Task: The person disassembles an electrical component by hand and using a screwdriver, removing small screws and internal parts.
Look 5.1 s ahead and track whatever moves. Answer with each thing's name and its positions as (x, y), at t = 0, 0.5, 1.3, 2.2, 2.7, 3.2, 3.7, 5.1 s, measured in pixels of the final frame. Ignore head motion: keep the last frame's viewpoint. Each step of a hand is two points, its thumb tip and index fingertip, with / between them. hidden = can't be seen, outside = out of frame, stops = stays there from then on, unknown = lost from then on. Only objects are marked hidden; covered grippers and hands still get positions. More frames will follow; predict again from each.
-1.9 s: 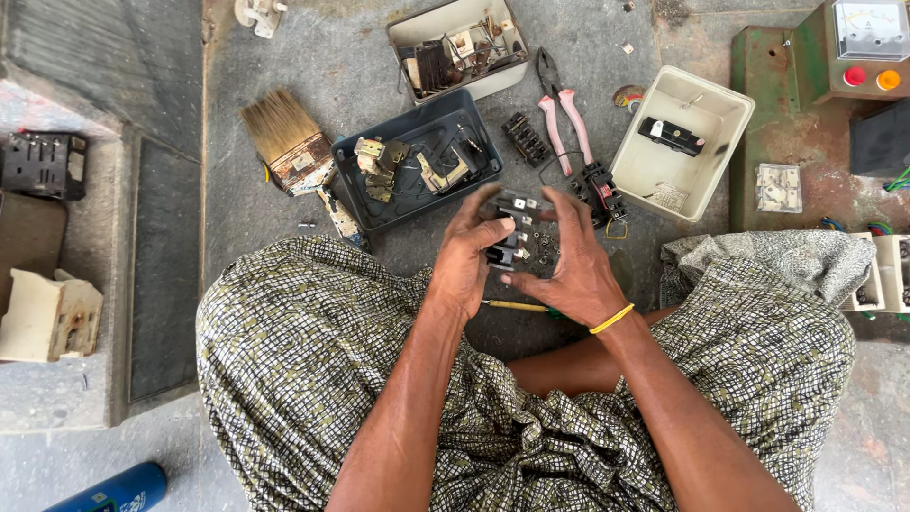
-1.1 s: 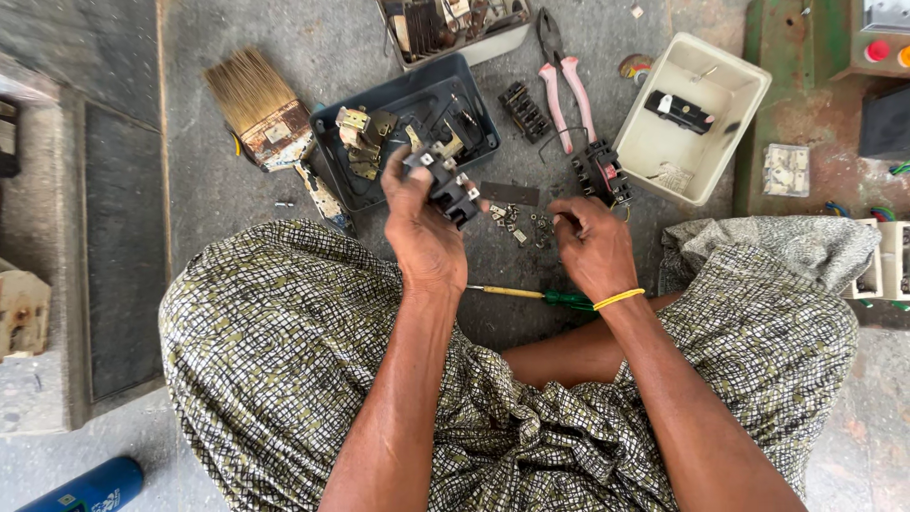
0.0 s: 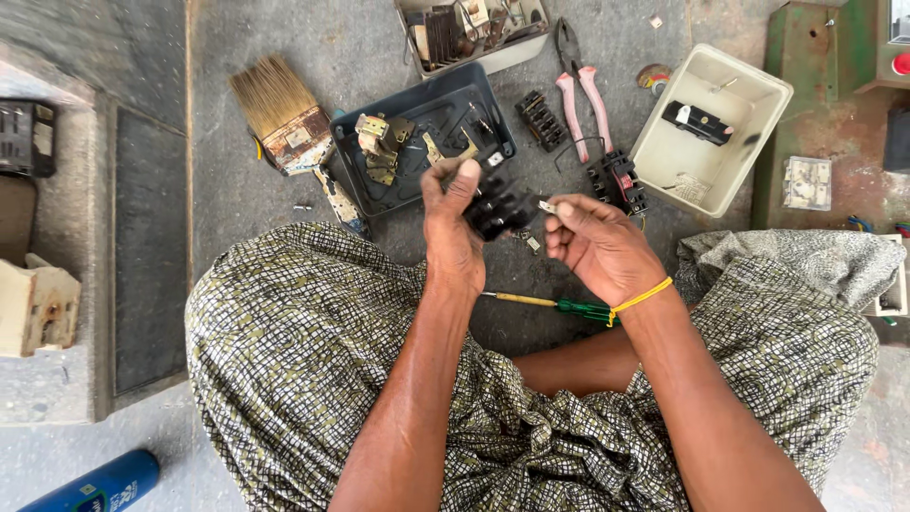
black plastic contactor housing: (498, 203) (520, 221) (529, 236) (525, 240) (526, 227) (549, 215) (543, 221) (553, 242)
small metal contact strip: (547, 208) (560, 218) (548, 225) (543, 232) (544, 217) (572, 208) hidden hidden
left hand: (465, 167)/(462, 164) (511, 197)/(508, 190) (532, 227)/(520, 196) (534, 230)/(518, 202) (523, 224)/(512, 179) (548, 271)/(563, 208) (553, 247)/(549, 193) (518, 219)/(552, 212)
right hand: (566, 210)/(552, 207) (580, 218)/(568, 213) (568, 226)/(563, 228) (566, 232)/(558, 212) (554, 243)/(542, 229) (569, 234)/(560, 221) (599, 223)/(574, 222) (588, 216)/(578, 213)

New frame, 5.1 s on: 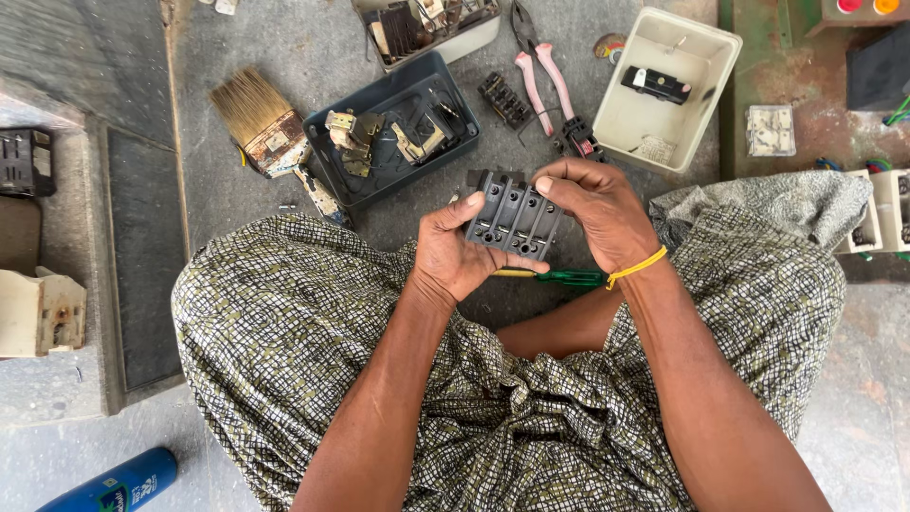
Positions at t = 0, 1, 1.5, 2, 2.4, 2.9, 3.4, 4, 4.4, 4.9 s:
black plastic contactor housing: (513, 215) (515, 214) (510, 211) (426, 164) (431, 168) (438, 173) stops
left hand: (474, 195)/(511, 187) (479, 191)/(517, 189) (474, 194)/(515, 188) (394, 166)/(410, 152) (399, 166)/(415, 162) (408, 170)/(426, 165) (413, 171)/(431, 167) (417, 169)/(433, 173) (417, 169)/(432, 169) (415, 169)/(433, 165)
right hand: (544, 186)/(537, 185) (539, 187)/(534, 192) (558, 176)/(547, 179) (559, 215)/(544, 202) (553, 226)/(545, 208) (562, 220)/(549, 199) (570, 220)/(558, 198) (566, 224)/(563, 215) (555, 220)/(559, 213) (552, 217)/(554, 212)

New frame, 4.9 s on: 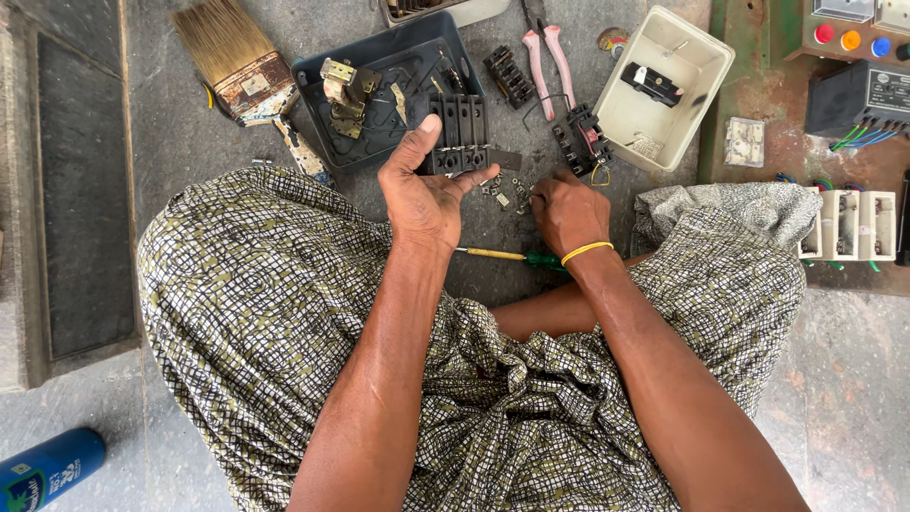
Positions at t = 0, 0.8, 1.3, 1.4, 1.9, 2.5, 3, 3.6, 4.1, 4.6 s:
black plastic contactor housing: (456, 134) (452, 134) (452, 130) (453, 130) (454, 127) (448, 120) (448, 118) (474, 126) (478, 133) (482, 129)
left hand: (429, 125)/(442, 125) (420, 124)/(436, 124) (422, 122)/(440, 120) (423, 123)/(440, 121) (423, 122)/(438, 127) (420, 116)/(434, 114) (412, 115)/(438, 100) (423, 123)/(455, 93) (434, 125)/(476, 107) (428, 119)/(478, 98)
right hand: (536, 197)/(537, 193) (524, 183)/(520, 185) (533, 179)/(524, 178) (531, 179)/(523, 180) (536, 166)/(528, 160) (504, 144)/(499, 130) (504, 145)/(504, 139) (531, 96)/(535, 90) (504, 116)/(506, 96) (585, 82)/(580, 76)

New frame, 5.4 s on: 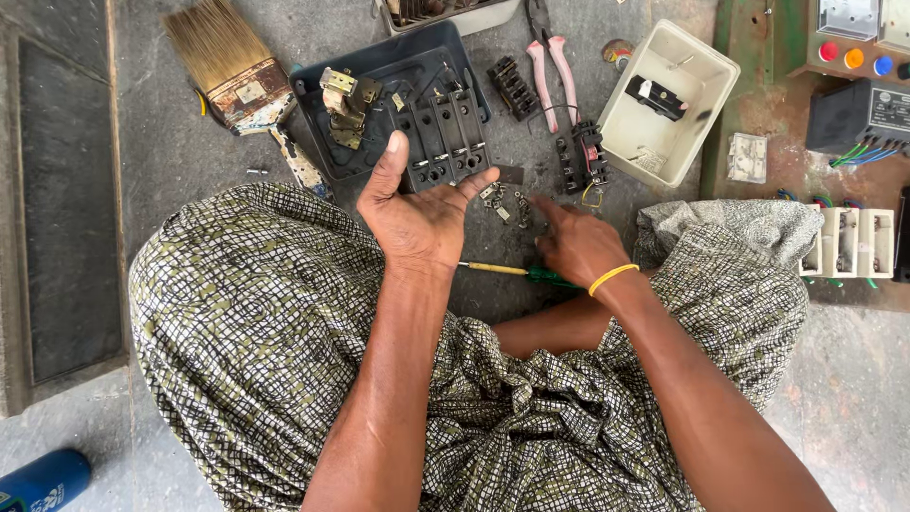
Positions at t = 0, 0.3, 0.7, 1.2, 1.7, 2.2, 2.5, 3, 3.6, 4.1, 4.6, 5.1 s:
black plastic contactor housing: (444, 139) (444, 140) (441, 141) (444, 143) (445, 143) (447, 146) (466, 145) (472, 155) (485, 156) (458, 140) (445, 140) (440, 138)
left hand: (394, 141)/(415, 121) (396, 143)/(415, 121) (395, 145)/(416, 126) (399, 145)/(417, 125) (397, 146)/(421, 128) (403, 150)/(424, 132) (411, 144)/(443, 123) (429, 146)/(468, 129) (434, 146)/(476, 128) (402, 137)/(435, 114) (396, 137)/(420, 115) (392, 137)/(414, 117)
right hand: (543, 245)/(538, 198) (549, 242)/(541, 203) (542, 250)/(542, 199) (537, 234)/(535, 190) (518, 197)/(520, 191) (516, 203)/(528, 199) (547, 153)/(545, 150) (499, 141)/(501, 123) (507, 127)/(506, 103) (557, 180)/(547, 182) (529, 221)/(527, 206) (509, 192)/(506, 173)

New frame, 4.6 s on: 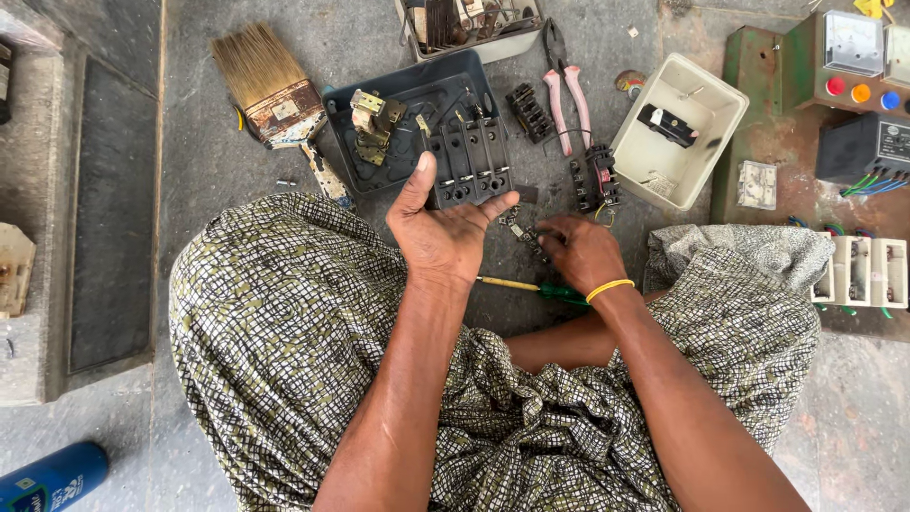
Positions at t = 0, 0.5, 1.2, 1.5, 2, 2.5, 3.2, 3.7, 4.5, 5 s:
black plastic contactor housing: (469, 162) (464, 160) (468, 162) (470, 163) (477, 165) (493, 168) stops
small screw: hidden hidden hidden hidden (559, 176) (506, 138) (503, 142) (507, 145) (514, 150) (514, 149)
left hand: (425, 159)/(446, 139) (421, 158)/(441, 141) (426, 160)/(446, 140) (427, 160)/(450, 142) (433, 159)/(459, 140) (449, 161)/(482, 144) (455, 162)/(485, 146) (450, 159)/(485, 144) (456, 163)/(488, 148) (459, 165)/(489, 150)
right hand: (544, 241)/(543, 228) (525, 214)/(523, 196) (520, 204)/(514, 200) (519, 214)/(520, 206) (573, 180)/(568, 171) (513, 148)/(519, 125) (508, 154)/(513, 131) (528, 145)/(527, 123) (523, 159)/(523, 134) (523, 159)/(527, 134)

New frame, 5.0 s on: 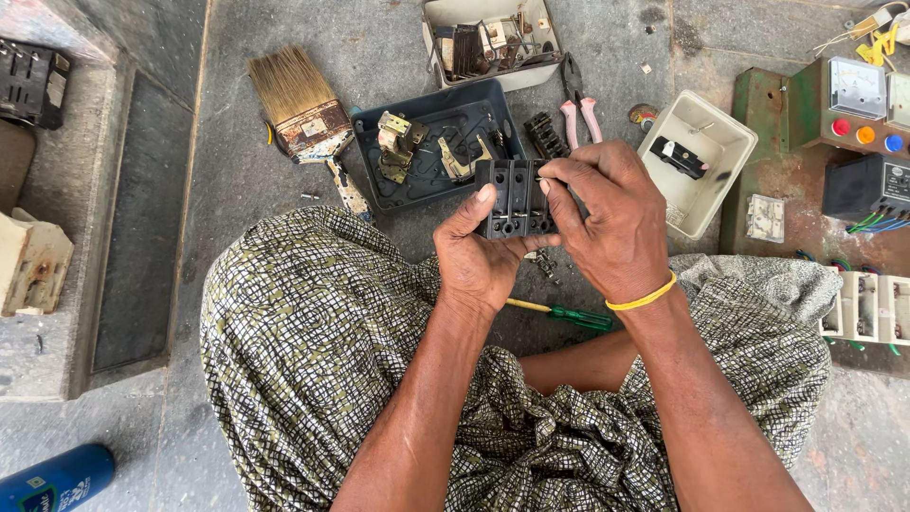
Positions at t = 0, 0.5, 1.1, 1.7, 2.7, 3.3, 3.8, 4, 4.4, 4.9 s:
black plastic contactor housing: (516, 198) (519, 199) (513, 188) (504, 182) (519, 192) (520, 196) (524, 198) (526, 198) (521, 194) (513, 193)
green-handled screwdriver with yellow shaft: (550, 310) (550, 310) (537, 304) (680, 282) (714, 235) (704, 248) (710, 193) (719, 174) (688, 161) (642, 124)
left hand: (485, 191)/(512, 179) (489, 191)/(514, 179) (466, 183)/(494, 164) (452, 182)/(471, 157) (473, 185)/(509, 167) (485, 190)/(512, 173) (493, 191)/(516, 176) (494, 189)/(519, 178) (487, 182)/(513, 169) (472, 175)/(509, 163)
right hand: (547, 187)/(552, 165) (546, 185)/(549, 161) (537, 311)/(535, 283) (695, 237)/(684, 212) (629, 197)/(618, 181) (614, 202)/(611, 196) (601, 180)/(607, 167) (604, 173)/(611, 162) (585, 173)/(597, 140) (550, 147)/(580, 114)

